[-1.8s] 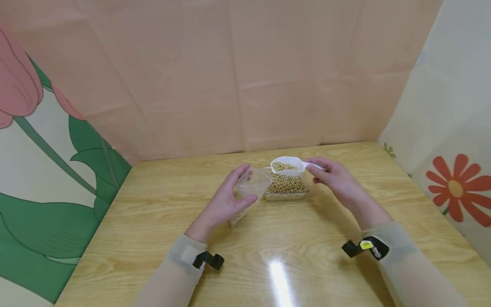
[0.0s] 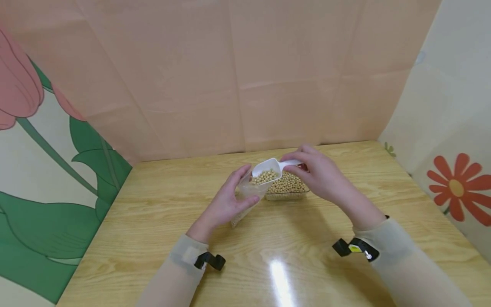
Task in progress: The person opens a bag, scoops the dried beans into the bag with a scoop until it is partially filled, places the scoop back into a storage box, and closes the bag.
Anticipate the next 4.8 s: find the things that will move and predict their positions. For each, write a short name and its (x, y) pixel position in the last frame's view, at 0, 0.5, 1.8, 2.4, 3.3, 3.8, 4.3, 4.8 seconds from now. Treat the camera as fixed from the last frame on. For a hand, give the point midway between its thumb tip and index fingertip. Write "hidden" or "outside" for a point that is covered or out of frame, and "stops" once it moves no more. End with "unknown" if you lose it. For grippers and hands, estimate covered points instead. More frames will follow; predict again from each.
white plastic scoop: (271, 170) (270, 170) (305, 165) (295, 178) (286, 180) (287, 177) (292, 169) (288, 163)
right hand: (292, 166) (289, 168) (325, 165) (312, 176) (303, 178) (306, 175) (313, 167) (313, 161)

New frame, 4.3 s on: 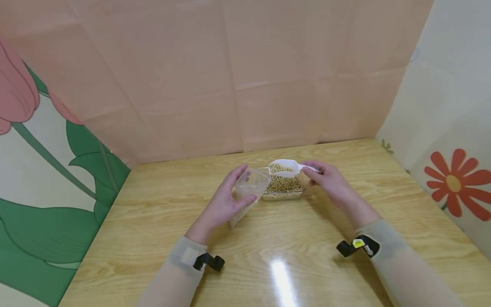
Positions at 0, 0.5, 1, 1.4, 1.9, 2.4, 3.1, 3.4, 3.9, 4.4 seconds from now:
white plastic scoop: (289, 168) (285, 162) (277, 168) (274, 169) (271, 170) (268, 171) (274, 169) (288, 158) (297, 163) (298, 172)
right hand: (310, 166) (310, 159) (300, 164) (296, 165) (292, 166) (288, 169) (295, 168) (311, 158) (317, 161) (315, 167)

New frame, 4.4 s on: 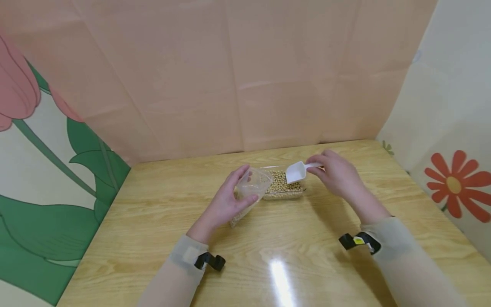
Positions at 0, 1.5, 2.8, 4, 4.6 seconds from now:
white plastic scoop: (299, 171) (286, 179) (287, 169) (277, 170) (272, 171)
right hand: (316, 167) (302, 177) (309, 168) (298, 166) (293, 167)

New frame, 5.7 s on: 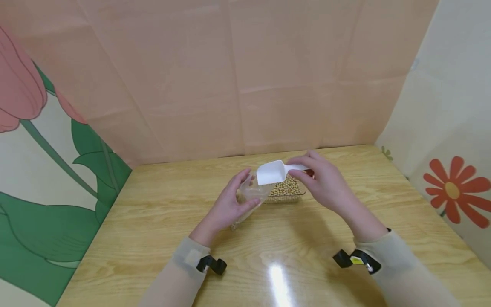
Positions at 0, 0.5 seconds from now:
white plastic scoop: (276, 171) (296, 160)
right hand: (297, 170) (318, 160)

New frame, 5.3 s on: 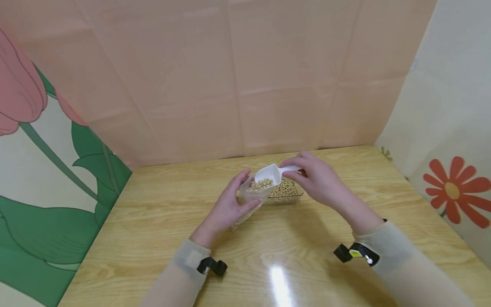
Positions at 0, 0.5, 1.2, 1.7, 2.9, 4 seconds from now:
white plastic scoop: (271, 176) (271, 174) (298, 171) (291, 181) (279, 185) (286, 173)
right hand: (291, 171) (290, 171) (317, 169) (306, 176) (295, 182) (308, 174)

